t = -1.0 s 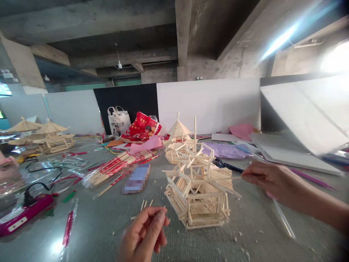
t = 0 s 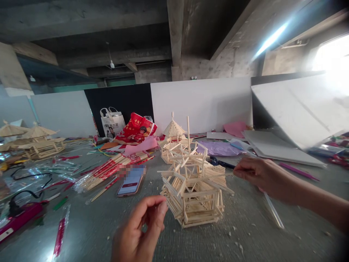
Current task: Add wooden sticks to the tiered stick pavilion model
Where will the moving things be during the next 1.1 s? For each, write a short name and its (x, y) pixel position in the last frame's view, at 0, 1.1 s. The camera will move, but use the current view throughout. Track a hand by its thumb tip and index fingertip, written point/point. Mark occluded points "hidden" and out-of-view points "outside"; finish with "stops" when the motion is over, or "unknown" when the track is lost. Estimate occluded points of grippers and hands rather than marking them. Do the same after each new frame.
left hand: (167, 204)/(167, 200) (198, 180)/(200, 185)

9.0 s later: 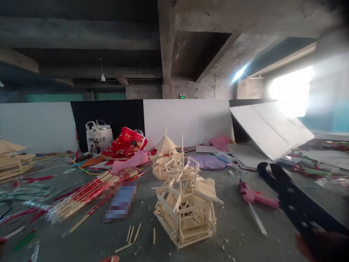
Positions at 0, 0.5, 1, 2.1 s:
black cutting pliers: hidden (225, 175) (212, 178) (218, 181)
thin wooden stick: hidden hidden (173, 225) (198, 173)

